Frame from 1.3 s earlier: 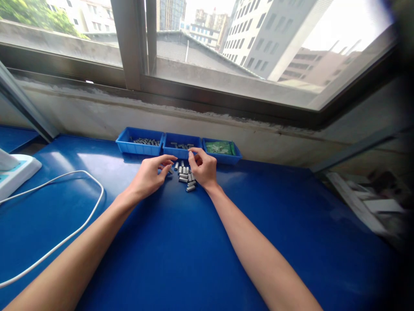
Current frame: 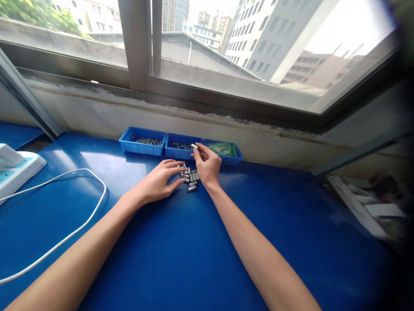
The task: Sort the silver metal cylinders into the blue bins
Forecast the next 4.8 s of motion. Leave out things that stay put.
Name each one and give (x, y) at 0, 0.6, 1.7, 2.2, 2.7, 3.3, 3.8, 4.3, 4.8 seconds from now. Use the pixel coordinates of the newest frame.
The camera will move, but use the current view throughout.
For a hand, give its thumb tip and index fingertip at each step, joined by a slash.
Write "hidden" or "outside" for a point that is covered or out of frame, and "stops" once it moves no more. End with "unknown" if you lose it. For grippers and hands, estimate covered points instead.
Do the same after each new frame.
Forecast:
silver metal cylinder: hidden hidden (177, 167) (175, 160) (174, 157) (195, 149) hidden hidden hidden
silver metal cylinder: hidden hidden hidden (176, 170) (176, 170) (174, 167) (172, 165) (167, 161) (174, 161)
left hand: (185, 180)/(189, 171) (180, 180)/(183, 172) (180, 169)/(182, 166) (178, 160)/(176, 159) (176, 155)/(171, 152) (177, 177)/(182, 175) (174, 165)/(178, 158) (171, 155)/(171, 152) (175, 158)/(173, 155)
right hand: (195, 148)/(194, 143) (191, 155)/(187, 151) (187, 158)/(183, 156) (185, 163)/(181, 158) (175, 160)/(175, 158) (198, 149)/(195, 146) (183, 159)/(180, 156) (181, 162)/(177, 160) (174, 163)/(174, 161)

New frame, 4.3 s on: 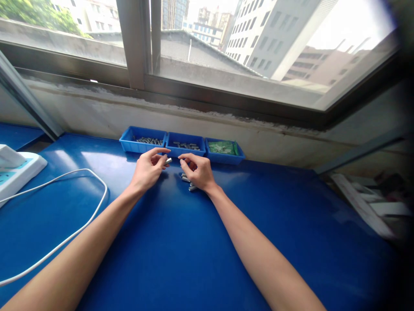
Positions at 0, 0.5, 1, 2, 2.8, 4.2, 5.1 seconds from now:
silver metal cylinder: (168, 161) (175, 161) (199, 148) hidden hidden hidden hidden
silver metal cylinder: hidden hidden hidden (179, 177) (173, 160) (196, 146) hidden
left hand: (172, 154)/(172, 151) (176, 157)/(173, 154) (184, 191)/(188, 180) (182, 179)/(184, 178) (179, 160)/(176, 158) (188, 186)/(195, 179) (182, 174)/(184, 175)
right hand: (182, 162)/(178, 159) (175, 162)/(175, 160) (201, 148)/(199, 144) (194, 152)/(190, 151) (189, 156)/(185, 155) (198, 148)/(193, 145) (186, 160)/(180, 158)

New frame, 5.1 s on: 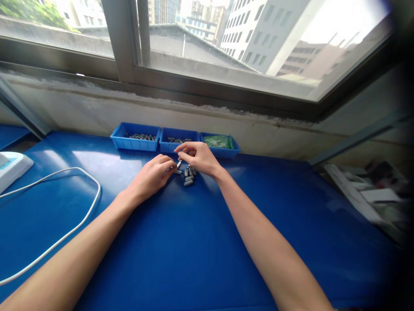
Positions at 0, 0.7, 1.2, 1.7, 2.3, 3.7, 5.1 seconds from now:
silver metal cylinder: (178, 171) (180, 168) (167, 154) (172, 154) (192, 140) hidden hidden
silver metal cylinder: hidden hidden (172, 166) (172, 166) hidden (170, 155) (191, 141)
left hand: (176, 169)/(179, 170) (180, 172)/(184, 167) (167, 151)/(167, 149) (176, 156)/(166, 145) (179, 174)/(183, 167) (171, 153)/(164, 142) (178, 173)/(182, 170)
right hand: (180, 155)/(175, 153) (180, 153)/(174, 152) (178, 157)/(173, 154) (174, 157)/(171, 152) (192, 139)/(192, 136) (172, 161)/(171, 157) (191, 138)/(190, 138)

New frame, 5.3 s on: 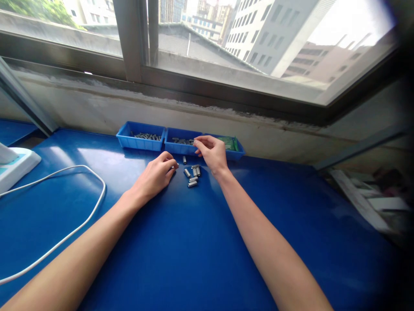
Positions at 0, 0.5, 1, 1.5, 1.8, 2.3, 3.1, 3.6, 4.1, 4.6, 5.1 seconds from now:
silver metal cylinder: (176, 167) (176, 164) (168, 158) (176, 155) (176, 156) (198, 141) hidden hidden hidden hidden hidden
silver metal cylinder: (187, 173) (187, 173) (187, 173) (187, 173) (187, 173) (187, 173) (176, 162) (176, 158) (176, 158) (198, 141) hidden
left hand: (176, 169)/(180, 168) (176, 164)/(182, 161) (170, 147)/(173, 152) (178, 154)/(172, 153) (177, 153)/(174, 154) (191, 182)/(193, 166) (181, 163)/(180, 157) (180, 152)/(177, 157) (178, 151)/(176, 156) (201, 193)/(203, 170) (206, 184)/(208, 171)
right hand: (195, 140)/(193, 140) (191, 142)/(190, 142) (184, 149)/(182, 148) (178, 161)/(175, 156) (178, 159)/(175, 156) (198, 137)/(199, 140) (189, 144)/(188, 143) (180, 158)/(177, 156) (178, 158)/(178, 157) (197, 139)/(197, 139) (197, 138)/(196, 139)

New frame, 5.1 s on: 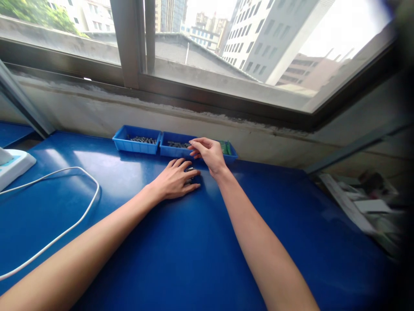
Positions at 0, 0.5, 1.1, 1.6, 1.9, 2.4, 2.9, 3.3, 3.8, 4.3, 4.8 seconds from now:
silver metal cylinder: hidden hidden (171, 176) (170, 174) (170, 168) (171, 156) (176, 159) (176, 154) (193, 143) hidden hidden
left hand: (200, 186)/(201, 174) (184, 177)/(191, 169) (169, 176)/(173, 169) (174, 176)/(170, 176) (172, 172)/(170, 172) (175, 156)/(172, 166) (177, 159)/(175, 159) (172, 154)/(173, 156) (177, 178)/(185, 173) (170, 171)/(176, 169) (177, 162)/(175, 160)
right hand: (190, 141)/(190, 142) (186, 145)/(185, 146) (179, 164)/(176, 160) (179, 165)/(175, 160) (180, 165)/(177, 160) (178, 166)/(174, 162) (176, 165)/(174, 161) (179, 153)/(179, 151) (193, 144)/(192, 143) (188, 144)/(186, 143) (183, 147)/(181, 146)

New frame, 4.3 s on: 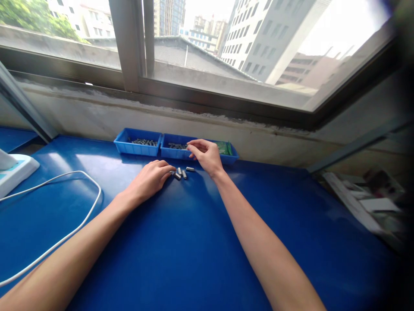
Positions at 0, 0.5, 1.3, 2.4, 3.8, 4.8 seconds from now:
silver metal cylinder: (172, 173) (175, 164) (177, 161) (196, 147) hidden hidden
silver metal cylinder: (177, 176) (177, 176) (177, 176) hidden (173, 163) (168, 162)
silver metal cylinder: (180, 172) (180, 172) (180, 172) (180, 171) (171, 173) (171, 173)
left hand: (171, 173)/(178, 171) (178, 164)/(176, 162) (178, 164)/(174, 160) (191, 187)/(193, 171) (179, 163)/(177, 163) (176, 162)/(171, 154)
right hand: (188, 145)/(187, 145) (184, 149)/(182, 148) (179, 162)/(175, 156) (197, 148)/(193, 145) (181, 160)/(176, 160) (180, 162)/(177, 162)

